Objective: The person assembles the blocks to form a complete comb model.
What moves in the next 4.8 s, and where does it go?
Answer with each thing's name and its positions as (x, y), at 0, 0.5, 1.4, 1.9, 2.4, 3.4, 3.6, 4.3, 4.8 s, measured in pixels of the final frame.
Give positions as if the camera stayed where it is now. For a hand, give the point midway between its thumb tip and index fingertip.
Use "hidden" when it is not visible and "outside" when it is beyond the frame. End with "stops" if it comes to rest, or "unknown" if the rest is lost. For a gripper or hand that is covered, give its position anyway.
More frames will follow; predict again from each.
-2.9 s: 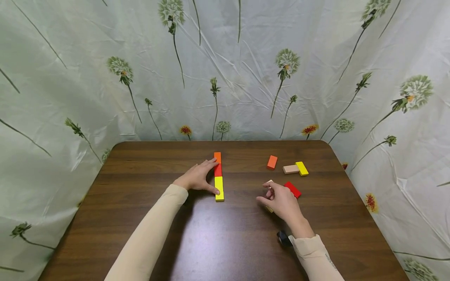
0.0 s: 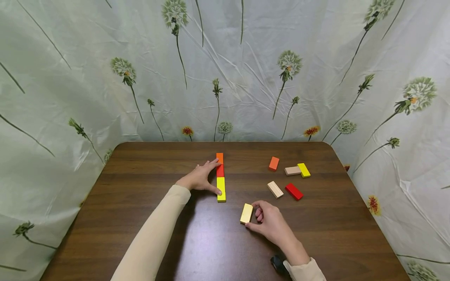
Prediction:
pale yellow block: (247, 214) (233, 216) (223, 214) (221, 212) stops
right hand: (248, 219) (234, 221) (223, 217) (221, 216) (222, 214) (222, 213) (222, 213) (222, 214) (226, 213)

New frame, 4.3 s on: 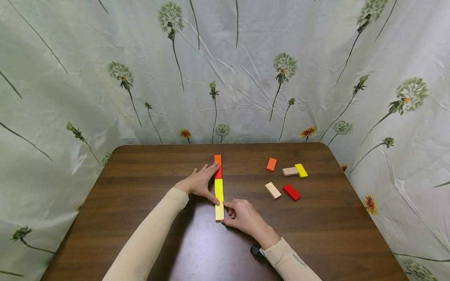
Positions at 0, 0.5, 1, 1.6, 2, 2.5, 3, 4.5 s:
red block: (292, 192) (292, 192) (292, 192) (292, 192) (292, 192) (291, 192) (292, 192) (249, 222)
right hand: (220, 215) (224, 214) (247, 202) (279, 191) (291, 192) (295, 195) (295, 198) (252, 231)

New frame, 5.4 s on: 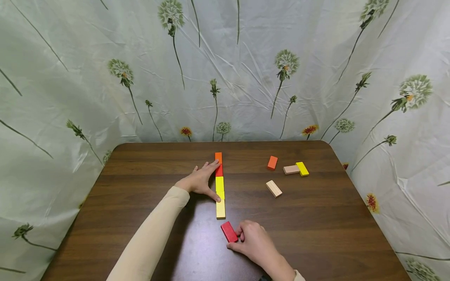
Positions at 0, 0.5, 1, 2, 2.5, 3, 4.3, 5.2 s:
red block: (229, 232) (227, 234) (224, 233) (221, 228) stops
light natural wood block: (274, 188) (274, 188) (274, 188) (274, 188) (274, 188) (274, 188) (273, 188) (262, 179)
right hand: (231, 246) (227, 243) (225, 242) (221, 238) (221, 237) (222, 234) (276, 192) (266, 183)

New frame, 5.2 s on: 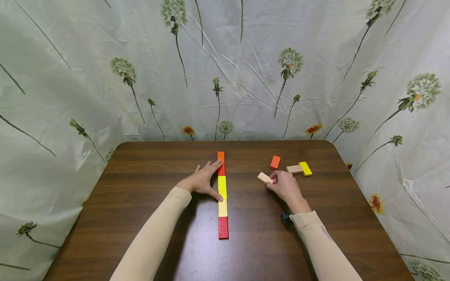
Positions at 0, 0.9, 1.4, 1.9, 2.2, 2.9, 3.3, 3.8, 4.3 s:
light natural wood block: (265, 179) (257, 169) (251, 164) (246, 161) (243, 158) (238, 161) (235, 159) stops
right hand: (269, 183) (259, 172) (254, 166) (249, 164) (246, 164) (241, 164) (236, 165) stops

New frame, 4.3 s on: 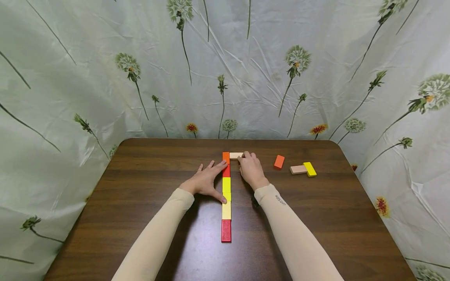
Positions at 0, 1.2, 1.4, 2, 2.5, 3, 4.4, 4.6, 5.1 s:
orange block: (279, 162) (279, 162) (279, 162) (279, 162) (279, 161) (280, 161) (275, 162) (271, 162) (261, 166)
right hand: (237, 162) (242, 161) (244, 160) (275, 156) (281, 165) (278, 168) (279, 168) (275, 168) (265, 170)

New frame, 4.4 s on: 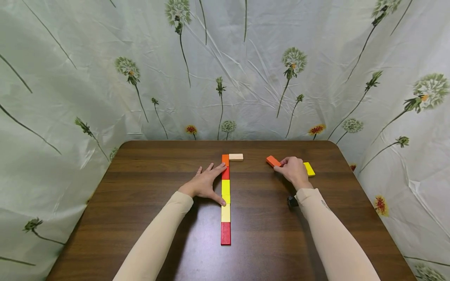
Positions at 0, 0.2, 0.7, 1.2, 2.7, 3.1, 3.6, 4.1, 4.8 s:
orange block: (273, 162) (269, 162) (259, 166) (249, 167) (236, 167) stops
right hand: (277, 168) (274, 168) (264, 170) (254, 170) (240, 167) (240, 167) (246, 166) (261, 165) (287, 166)

